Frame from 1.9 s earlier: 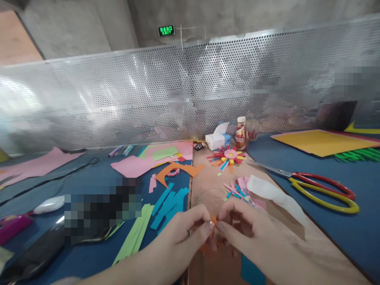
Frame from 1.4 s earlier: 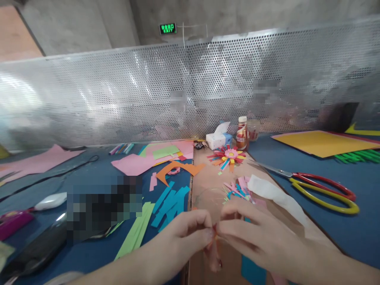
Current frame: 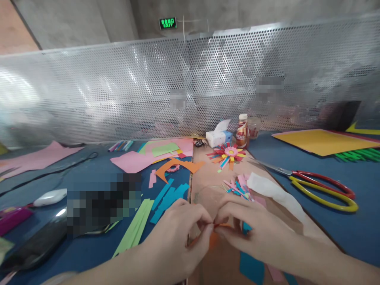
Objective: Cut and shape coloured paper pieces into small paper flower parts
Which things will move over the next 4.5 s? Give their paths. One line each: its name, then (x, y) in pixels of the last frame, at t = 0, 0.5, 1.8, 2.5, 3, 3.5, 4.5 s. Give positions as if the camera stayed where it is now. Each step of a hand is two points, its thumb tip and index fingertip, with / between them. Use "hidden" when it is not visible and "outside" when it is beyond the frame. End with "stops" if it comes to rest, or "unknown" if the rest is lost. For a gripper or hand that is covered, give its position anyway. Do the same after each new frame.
left hand: (208, 226)/(207, 236) (206, 225)/(209, 231) (215, 221)/(213, 229) (211, 225)/(212, 230) (208, 225)/(210, 232) (209, 224)/(211, 231) (212, 223)/(212, 235)
right hand: (220, 227)/(218, 228) (218, 225)/(220, 227) (222, 222)/(220, 227) (218, 218)/(222, 231) (218, 221)/(219, 230) (218, 222)/(219, 229) (222, 227)/(220, 234)

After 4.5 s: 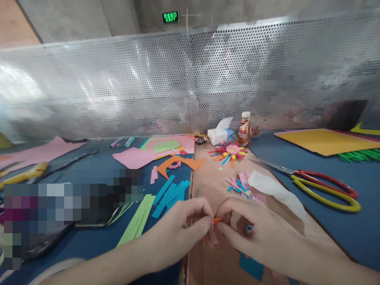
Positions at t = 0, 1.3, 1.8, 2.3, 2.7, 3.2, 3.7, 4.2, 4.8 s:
left hand: (214, 219)/(214, 231) (211, 221)/(215, 236) (210, 223)/(217, 238) (211, 221)/(217, 234) (214, 220)/(214, 232) (209, 221)/(213, 233) (207, 224)/(210, 234) (211, 228)/(213, 236) (215, 222)/(215, 229)
right hand: (224, 223)/(221, 230) (218, 223)/(221, 223) (218, 222)/(220, 222) (219, 219)/(220, 221) (219, 218)/(219, 221) (218, 220)/(218, 221) (219, 223)/(218, 221) (220, 221)/(222, 223) (219, 217)/(219, 221)

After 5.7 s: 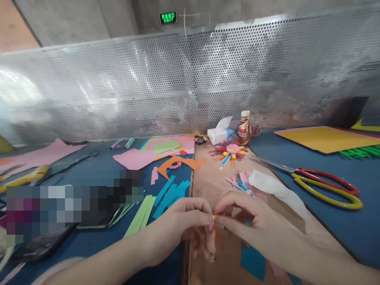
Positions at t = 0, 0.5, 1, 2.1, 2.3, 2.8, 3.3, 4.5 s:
small orange paper piece: (215, 216) (215, 205) (214, 208) (212, 210) (214, 210) (221, 226) (220, 219) (215, 219)
left hand: (214, 219)/(212, 225) (215, 205)/(215, 205) (216, 211)/(216, 207) (217, 214)/(215, 216) (217, 212)/(218, 216) (222, 228)/(222, 231) (217, 217)/(217, 220) (217, 218)/(215, 221)
right hand: (218, 218)/(216, 220) (221, 205)/(219, 211) (217, 207)/(221, 216) (216, 205)/(219, 216) (221, 209)/(221, 218) (236, 230)/(240, 242) (230, 213)/(231, 227) (228, 203)/(227, 216)

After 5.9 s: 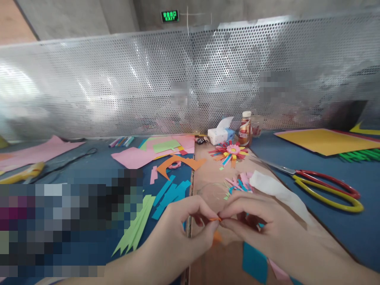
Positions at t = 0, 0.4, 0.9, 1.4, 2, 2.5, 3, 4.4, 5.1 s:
small orange paper piece: (216, 219) (217, 217) (218, 219) (224, 220) (224, 229) (226, 226) (221, 226) (220, 207) (221, 212)
left hand: (214, 221)/(217, 226) (215, 219)/(219, 224) (212, 226)/(218, 227) (215, 215)/(215, 224) (225, 232)/(222, 239) (222, 221)/(217, 227) (218, 216)/(217, 226) (217, 208)/(216, 207) (217, 214)/(219, 216)
right hand: (224, 218)/(220, 223) (226, 218)/(222, 222) (234, 224)/(234, 233) (232, 205)/(240, 226) (232, 235)/(246, 252) (235, 204)/(240, 228) (233, 233)/(239, 244) (226, 208)/(220, 215) (225, 214)/(228, 220)

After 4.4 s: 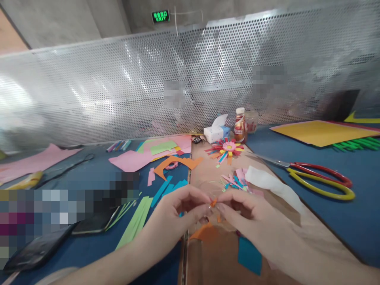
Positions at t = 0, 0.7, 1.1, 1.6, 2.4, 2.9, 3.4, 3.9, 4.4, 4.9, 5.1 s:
small orange paper piece: (214, 203) (215, 208) (214, 209) (212, 213) (212, 188) (185, 160) hidden hidden hidden (175, 153) (174, 154)
arch-shaped orange paper offcut: (175, 159) (175, 159) (175, 159) (175, 159) (175, 159) (169, 158) (173, 156) (179, 132) (183, 139) stops
pink paper sheet: (131, 161) (131, 161) (131, 161) (131, 161) (131, 161) (131, 161) (131, 161) (128, 158) (133, 155) (141, 146) (139, 147)
left hand: (210, 205)/(210, 203) (211, 210)/(213, 212) (208, 207)/(211, 209) (210, 211)/(208, 213) outside (224, 278)/outside (162, 168)/(160, 165) (160, 161)/(160, 158) (147, 167)/(146, 162) (165, 147)/(165, 143) (162, 158)/(162, 155)
right hand: (219, 203)/(214, 211) (219, 210)/(221, 215) (220, 211)/(221, 218) (220, 211)/(218, 219) (217, 184)/(221, 191) (185, 164)/(188, 168) (175, 154)/(176, 157) (178, 123)/(178, 125) (184, 137)/(184, 138) (174, 153)/(174, 155) (170, 159)/(171, 160)

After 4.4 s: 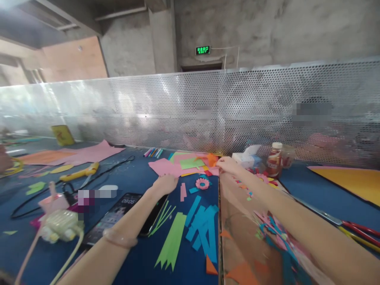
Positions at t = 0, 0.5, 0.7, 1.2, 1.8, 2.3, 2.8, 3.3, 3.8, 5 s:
small orange paper piece: hidden (206, 176) (205, 177) (221, 177) (223, 194) (212, 182) (230, 193) (229, 198) (235, 206) (230, 200)
pink paper sheet: (166, 167) (175, 161) stops
pink paper flower with blue centre: (202, 184) (202, 184) (202, 185) (221, 185) (225, 201) (216, 195) (219, 197) (224, 207) (231, 226) (224, 216)
curved blue paper scrap: (194, 190) (194, 190) (194, 190) (204, 185) (205, 183) (197, 159) (206, 171) stops
left hand: (178, 182)/(177, 178) (197, 167)/(196, 163) (193, 177)/(193, 174) (196, 187)/(195, 185) (204, 182)/(206, 178) (202, 162)/(201, 159) (215, 186)/(214, 183) (226, 197)/(221, 194) (233, 219)/(232, 211) (226, 207)/(226, 206)
right hand: (215, 161)/(214, 162) (206, 176)/(204, 177) (201, 180)/(201, 181) (222, 179)/(223, 182) (224, 192)/(226, 195) (213, 182)/(215, 186) (227, 187)/(228, 192) (235, 197)/(231, 201) (243, 206)/(238, 207) (243, 202)/(236, 203)

